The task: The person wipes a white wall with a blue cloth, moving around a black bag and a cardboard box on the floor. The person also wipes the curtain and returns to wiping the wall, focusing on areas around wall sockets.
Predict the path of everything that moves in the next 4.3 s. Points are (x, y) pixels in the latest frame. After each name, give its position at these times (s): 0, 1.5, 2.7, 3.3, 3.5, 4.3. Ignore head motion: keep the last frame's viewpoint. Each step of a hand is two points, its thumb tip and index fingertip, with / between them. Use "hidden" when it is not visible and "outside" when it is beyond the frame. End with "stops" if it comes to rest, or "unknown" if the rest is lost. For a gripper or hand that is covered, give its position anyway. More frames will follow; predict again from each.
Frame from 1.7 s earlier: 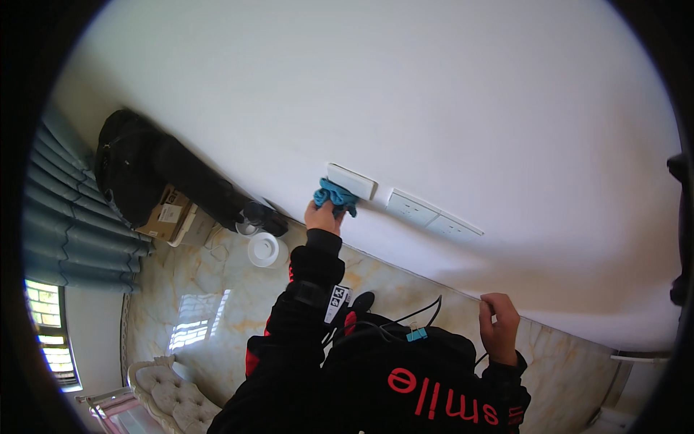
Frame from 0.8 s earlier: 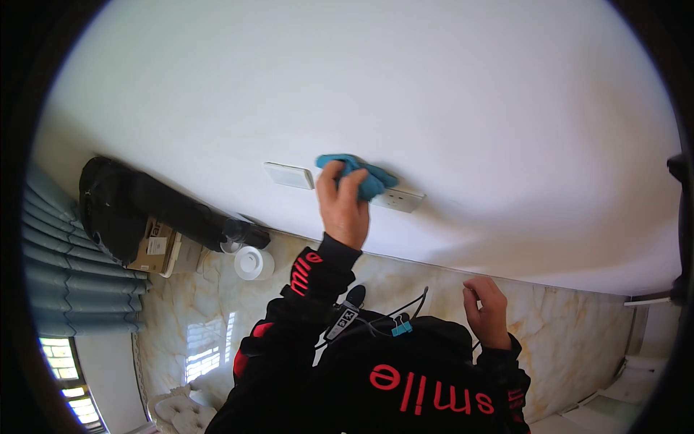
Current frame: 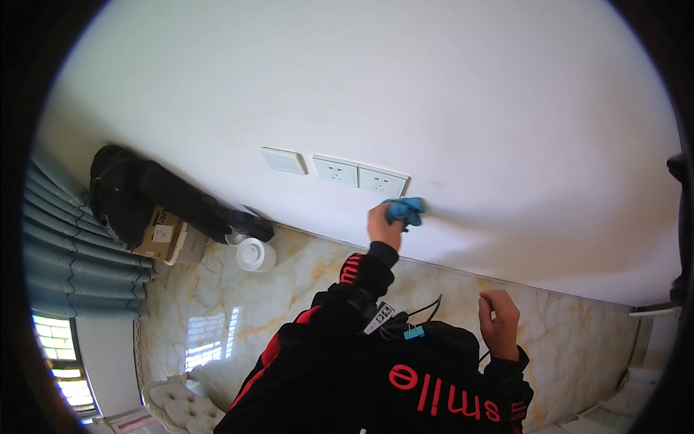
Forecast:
blue cloth: (404, 212) (360, 179) (353, 204) (231, 147) (231, 111) (177, 128)
left hand: (394, 219)/(389, 206) (350, 205)/(351, 183) (354, 206)/(352, 204) (229, 156)/(221, 148) (243, 130)/(227, 110) (183, 130)/(170, 125)
right hand: (485, 301)/(485, 296) (465, 290)/(466, 285) (463, 306)/(464, 301) (419, 279)/(419, 274) (398, 274)/(398, 269) (377, 289)/(378, 285)

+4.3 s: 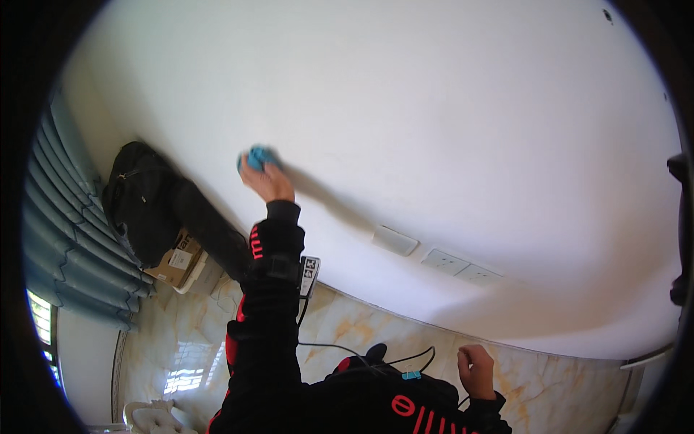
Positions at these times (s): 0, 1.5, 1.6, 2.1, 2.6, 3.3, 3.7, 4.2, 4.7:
blue cloth: (259, 159) outside (149, 3) (160, 114) outside (482, 131) (431, 181) (416, 265) (533, 178)
left hand: (267, 164)/(251, 153) outside (164, 2)/outside (152, 112)/(154, 115) outside (457, 103)/(494, 95) (388, 147)/(439, 151) (399, 255)/(412, 242) (337, 264)/(340, 263)
right hand: (461, 355)/(463, 351) (259, 62)/(245, 33) (214, 42)/(198, 23) (156, 104)/(148, 100) (205, 118)/(186, 109) (447, 336)/(458, 325) (443, 307)/(468, 284) (417, 273)/(423, 254) (490, 189)/(535, 178)

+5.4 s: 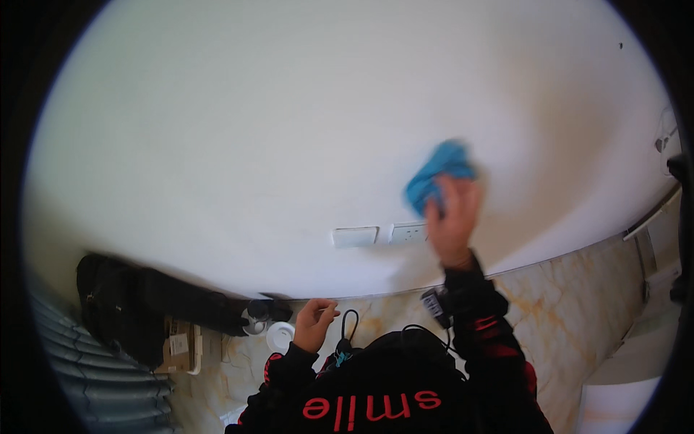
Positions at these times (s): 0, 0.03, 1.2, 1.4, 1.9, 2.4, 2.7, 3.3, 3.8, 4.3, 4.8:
blue cloth: (439, 177) (466, 166) (492, 226) (510, 209) (393, 210) (283, 249) (327, 254) (380, 253) (471, 243) (561, 177) (489, 224)
left hand: (331, 308)/(333, 305) (337, 310)/(338, 306) (392, 322)/(392, 319) (384, 314)/(383, 309) (349, 312)/(348, 308) (306, 327)/(306, 324) (307, 328)/(307, 324) (336, 330)/(336, 327) (371, 335)/(370, 332) (402, 331)/(401, 328) (398, 338)/(397, 335)
right hand: (435, 195)/(440, 173) (457, 186)/(468, 164) (489, 233)/(493, 219) (508, 219)/(516, 205) (397, 228)/(386, 214) (287, 271)/(282, 265) (333, 276)/(331, 270) (391, 269)/(387, 264) (473, 254)/(470, 242) (546, 187)/(563, 178) (485, 236)/(492, 226)

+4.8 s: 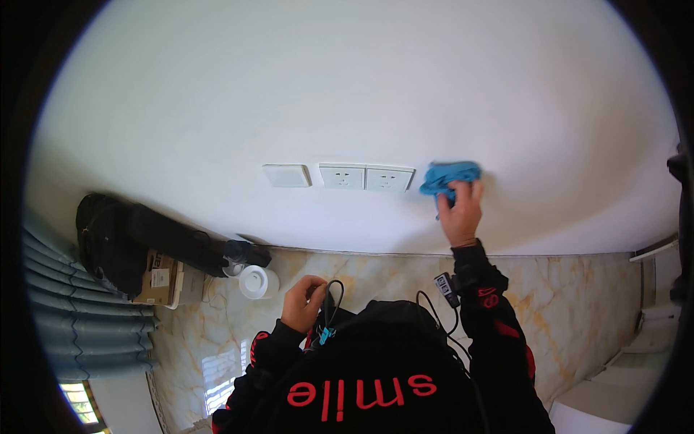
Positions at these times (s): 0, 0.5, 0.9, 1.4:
blue cloth: (449, 180) (450, 102) (398, 58) (267, 105)
left hand: (323, 287)/(324, 285) (313, 276)/(314, 273) (293, 274)/(295, 271) (274, 274)/(275, 270)
right hand: (443, 193)/(451, 183) (441, 123)/(449, 93) (395, 88)/(397, 52) (280, 118)/(259, 100)

